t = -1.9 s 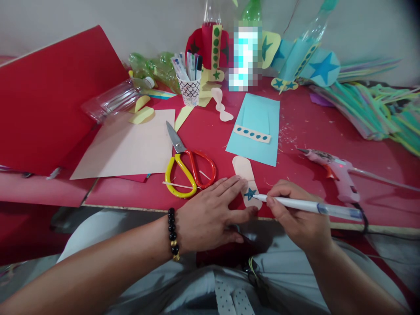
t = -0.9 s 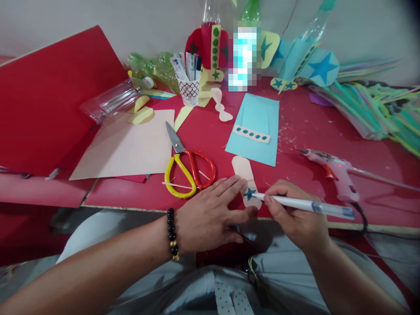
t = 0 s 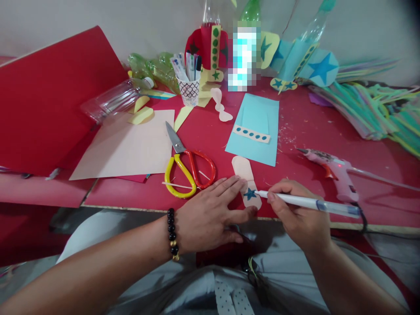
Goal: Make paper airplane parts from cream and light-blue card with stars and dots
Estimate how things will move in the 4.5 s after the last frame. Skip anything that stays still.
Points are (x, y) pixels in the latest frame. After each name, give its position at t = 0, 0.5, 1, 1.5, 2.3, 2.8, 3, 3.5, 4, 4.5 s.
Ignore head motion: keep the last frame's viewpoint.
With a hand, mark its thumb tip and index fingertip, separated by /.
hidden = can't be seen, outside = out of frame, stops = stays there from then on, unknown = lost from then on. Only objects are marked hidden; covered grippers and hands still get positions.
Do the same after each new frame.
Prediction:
white marker pen: (309, 203) (302, 206) (314, 204) (312, 203) (309, 204) (325, 202) (312, 194) (320, 193) (325, 192) (338, 194)
rounded cream strip with blue star: (246, 182) (246, 182) (246, 182) (246, 182) (246, 182) (249, 183) (254, 185) (262, 188) (253, 187) (231, 131)
left hand: (241, 240)/(257, 211) (241, 241)/(256, 212) (241, 239)/(257, 211) (242, 240)/(257, 211) (241, 240)/(257, 211) (242, 240)/(258, 212) (241, 241)/(263, 213) (249, 198)/(255, 176) (260, 163)/(254, 159) (242, 110)/(242, 116)
right hand: (269, 195)/(270, 197) (266, 199)/(266, 200) (273, 197)/(274, 199) (272, 197)/(273, 201) (270, 199)/(271, 201) (294, 186)/(286, 178) (289, 180)/(282, 170) (294, 178)/(289, 164) (299, 179)/(293, 164) (311, 179)/(303, 165)

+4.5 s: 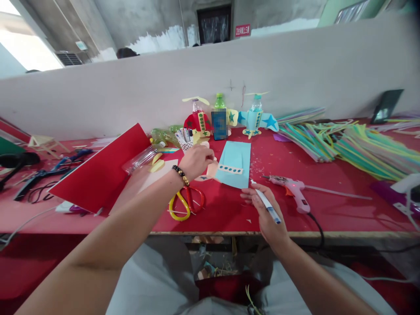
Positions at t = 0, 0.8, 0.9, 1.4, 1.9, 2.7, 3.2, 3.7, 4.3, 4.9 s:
white marker pen: (266, 202) (261, 195) (262, 195) (268, 192) (261, 201) (196, 179) (184, 178) stops
rounded cream strip with blue star: (211, 171) (216, 160) stops
tapered light-blue card piece: (232, 159) (232, 159) (234, 159) (236, 156) (215, 150) (164, 237) (161, 223) (155, 220) (169, 220) (200, 231)
red and yellow scissors: (184, 199) (184, 199) (184, 199) (184, 199) (184, 199) (184, 199) (167, 190) (171, 196) (183, 192) (230, 219)
left hand: (212, 160)/(213, 162) (233, 148)/(233, 142) (235, 154)/(237, 144) (237, 143)/(234, 141) (209, 141)/(204, 146) (144, 228)/(145, 230) (140, 232)/(144, 229) (138, 235)/(141, 230) (151, 234)/(154, 229) (180, 235)/(184, 240)
right hand: (256, 196)/(253, 187) (254, 195)/(251, 187) (255, 195)/(252, 187) (255, 195)/(252, 187) (246, 200)/(247, 190) (204, 177)/(200, 177) (188, 199)/(186, 190) (188, 211)/(187, 197) (195, 211)/(200, 202) (220, 229)/(233, 223)

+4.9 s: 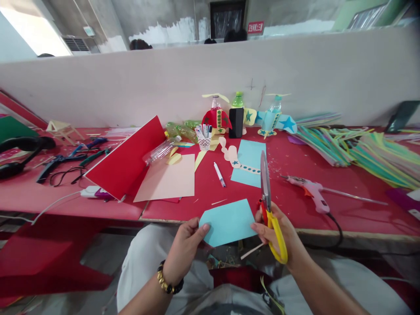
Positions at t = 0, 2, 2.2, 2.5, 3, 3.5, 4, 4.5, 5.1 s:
tapered light-blue card piece: (228, 222) (211, 189) (211, 189) (216, 194) (223, 197) (223, 197) (224, 199) (232, 207) (228, 204)
red and yellow scissors: (268, 212) hidden (257, 252) (260, 245) (266, 244) (267, 244) (265, 244) (270, 241) (285, 233)
left hand: (211, 224)/(212, 229) (193, 197)/(193, 203) (194, 197)/(194, 203) (198, 201)/(199, 204) (205, 202)/(205, 209) (204, 202)/(205, 209) (206, 203)/(206, 211) (213, 208)/(212, 217) (211, 205)/(210, 213)

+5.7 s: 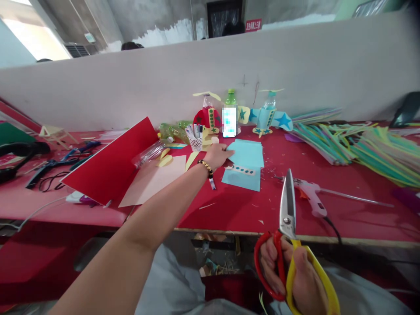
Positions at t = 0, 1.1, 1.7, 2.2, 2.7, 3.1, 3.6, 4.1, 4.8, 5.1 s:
white marker pen: (213, 183) (213, 183) (213, 183) (207, 178) (209, 173) stops
red and yellow scissors: (289, 235) hidden (269, 208) (272, 211) stops
large cream card sheet: (152, 180) (150, 183) (161, 200) (157, 206) (162, 206) (176, 201) (178, 201) (180, 200) (182, 198) (183, 198)
left hand: (234, 152)/(231, 156) (183, 208)/(181, 192) (173, 233)/(185, 227) (186, 235)/(192, 226) (196, 235)/(198, 225) (159, 218)/(159, 217) (159, 213)/(155, 219) (160, 214)/(159, 209) (162, 213)/(163, 213) (162, 213)/(164, 213)

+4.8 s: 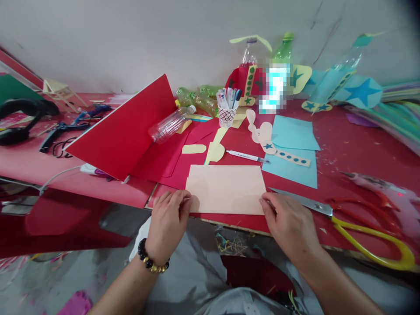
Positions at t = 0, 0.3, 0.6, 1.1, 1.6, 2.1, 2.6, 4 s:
large cream card sheet: (226, 190) (226, 190) (227, 189) (226, 189) (225, 190) (226, 190) (227, 189) (244, 205)
left hand: (189, 200)/(190, 199) (190, 200)/(190, 200) (190, 199)/(191, 198) (190, 200)/(191, 198) (207, 217)/(223, 202) (229, 232)/(241, 210) (220, 229)/(231, 209) (244, 264)/(243, 271)
right hand: (263, 201)/(263, 199) (263, 200)/(263, 200) (264, 200)/(263, 200) (263, 201)/(264, 200) (263, 200)/(264, 199) (263, 201)/(264, 197) (232, 244)/(234, 208) (279, 259)/(267, 231)

